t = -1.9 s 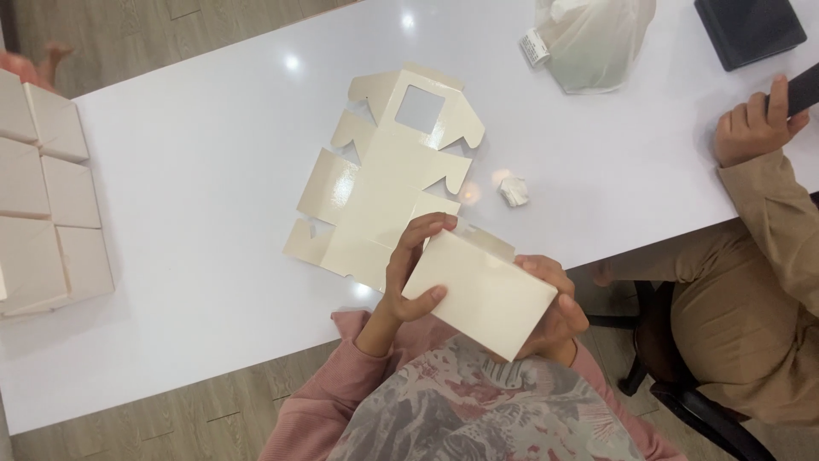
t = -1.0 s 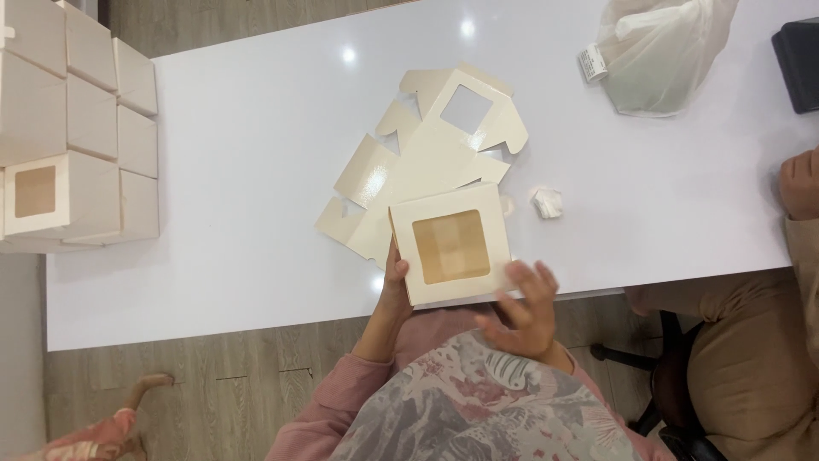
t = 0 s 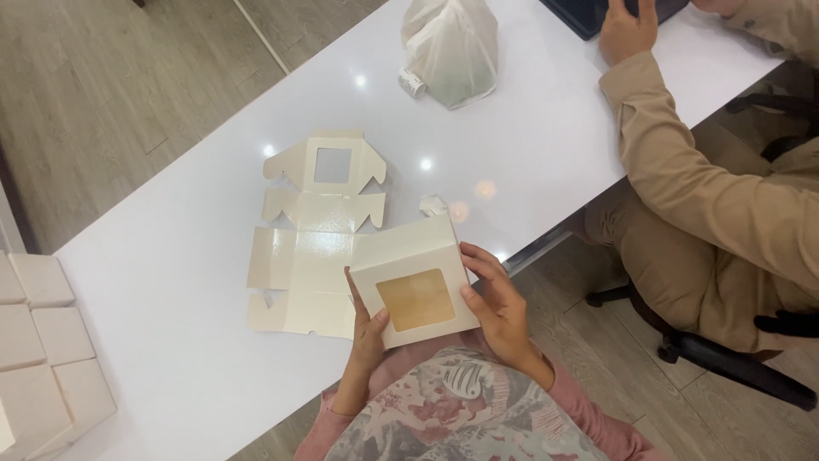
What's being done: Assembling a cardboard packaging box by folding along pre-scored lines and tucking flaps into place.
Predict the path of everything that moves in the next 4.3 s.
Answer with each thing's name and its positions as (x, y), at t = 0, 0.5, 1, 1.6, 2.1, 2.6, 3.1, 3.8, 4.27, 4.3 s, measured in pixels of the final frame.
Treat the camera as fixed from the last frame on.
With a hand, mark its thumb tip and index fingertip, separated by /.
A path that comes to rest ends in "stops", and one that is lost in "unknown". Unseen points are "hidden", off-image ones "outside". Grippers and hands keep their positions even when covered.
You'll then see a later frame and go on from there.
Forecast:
assembled cream cardboard box with window: (412, 283) (444, 280) (444, 278) (406, 266) (396, 269) (389, 269) (394, 266) (422, 271) (424, 265) (422, 265)
left hand: (385, 308)/(346, 265) (422, 311)/(387, 271) (421, 308)/(387, 270) (376, 297)/(329, 266) (378, 311)/(323, 289) (366, 313)/(314, 288) (368, 302)/(317, 268) (392, 300)/(353, 258) stops
right hand: (466, 288)/(462, 257) (501, 272)/(499, 267) (499, 268)/(497, 264) (462, 283)/(467, 274) (458, 283)/(461, 272) (452, 286)/(453, 275) (456, 288)/(461, 277) (474, 281)/(481, 244) stops

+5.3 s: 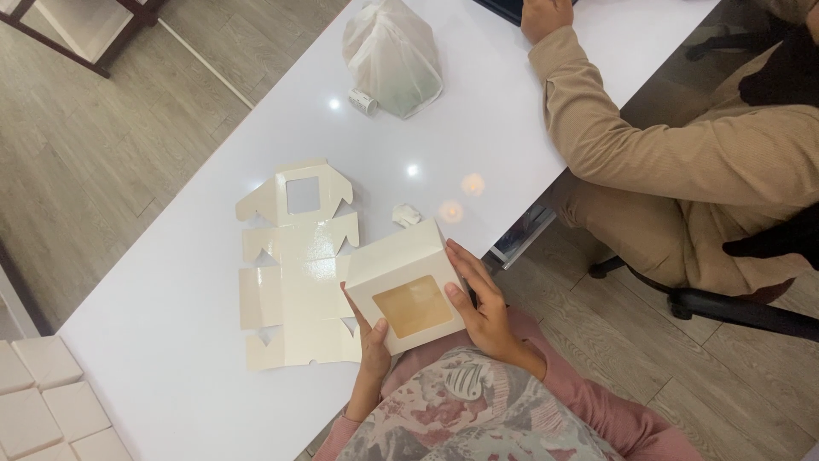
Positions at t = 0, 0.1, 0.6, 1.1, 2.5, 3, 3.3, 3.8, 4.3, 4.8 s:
assembled cream cardboard box with window: (406, 288) (407, 290) (423, 298) (429, 323) (366, 388) (360, 393) (366, 390) (386, 376) (400, 321) (440, 269)
left hand: (384, 319)/(342, 281) (384, 320)/(343, 281) (398, 322)/(355, 283) (404, 347)/(356, 311) (347, 422)/(301, 393) (346, 422)/(301, 397) (352, 421)/(308, 397) (369, 407)/(325, 376) (381, 351)/(332, 322) (418, 297)/(369, 267)
right hand: (450, 284)/(447, 249) (452, 286)/(449, 251) (476, 297)/(470, 262) (483, 317)/(473, 286) (433, 397)/(429, 391) (422, 400)/(418, 390) (422, 398)/(424, 385) (443, 390)/(441, 372) (463, 326)/(460, 305) (501, 278)/(503, 257)

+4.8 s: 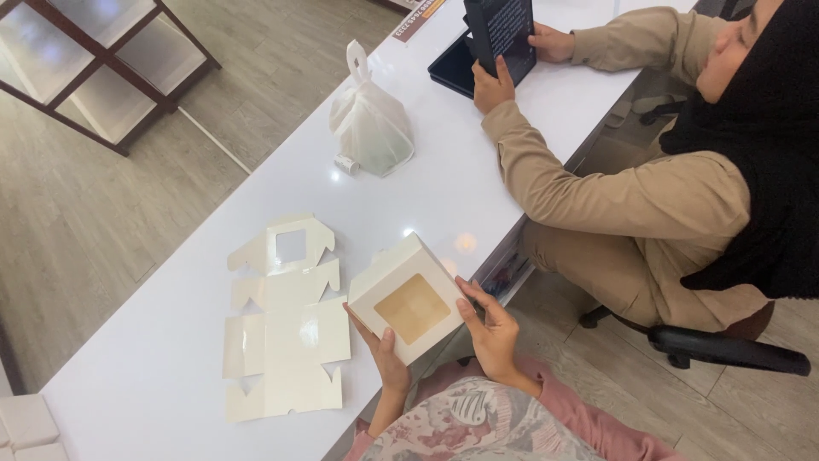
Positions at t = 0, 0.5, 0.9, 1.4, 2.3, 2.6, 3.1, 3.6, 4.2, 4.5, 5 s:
assembled cream cardboard box with window: (407, 300) (420, 294) (414, 305) (411, 320) (410, 312) (413, 312) (417, 310) (441, 311) (437, 304) stops
left hand: (387, 327)/(344, 303) (403, 323)/(360, 301) (394, 330)/(355, 304) (386, 344)/(348, 312) (388, 338)/(346, 310) (392, 338)/(346, 313) (395, 337)/(351, 312) (425, 323)/(387, 283) (415, 322)/(375, 285) (405, 323)/(370, 288) (408, 322)/(373, 288)
right hand: (461, 305)/(462, 285) (478, 297)/(475, 303) (470, 310)/(471, 297) (470, 331)/(464, 318) (467, 321)/(464, 312) (466, 316)/(464, 308) (475, 311)/(476, 290) (486, 316)/(488, 269) (507, 322)/(494, 305) (503, 333)/(499, 312) (504, 338)/(499, 317)

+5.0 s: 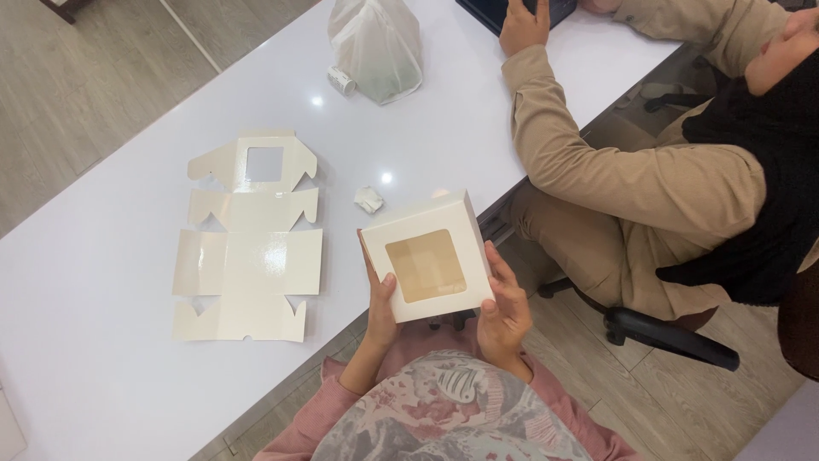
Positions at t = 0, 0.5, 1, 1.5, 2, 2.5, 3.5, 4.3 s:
assembled cream cardboard box with window: (426, 259) (426, 260) (421, 258) (423, 258) (426, 258) (430, 258) (500, 246) (552, 245)
left hand: (390, 273)/(356, 230) (390, 271)/(357, 230) (391, 275)/(355, 235) (401, 291)/(355, 251) (412, 301)/(357, 256) (406, 272)/(364, 229) (486, 260)/(457, 218) (536, 273)/(497, 205)
right hand: (489, 304)/(488, 283) (487, 305)/(488, 274) (479, 298)/(476, 274) (485, 275)/(484, 269) (492, 277)/(488, 276) (485, 278)/(504, 240) (539, 279)/(555, 240) (566, 295)/(599, 258)

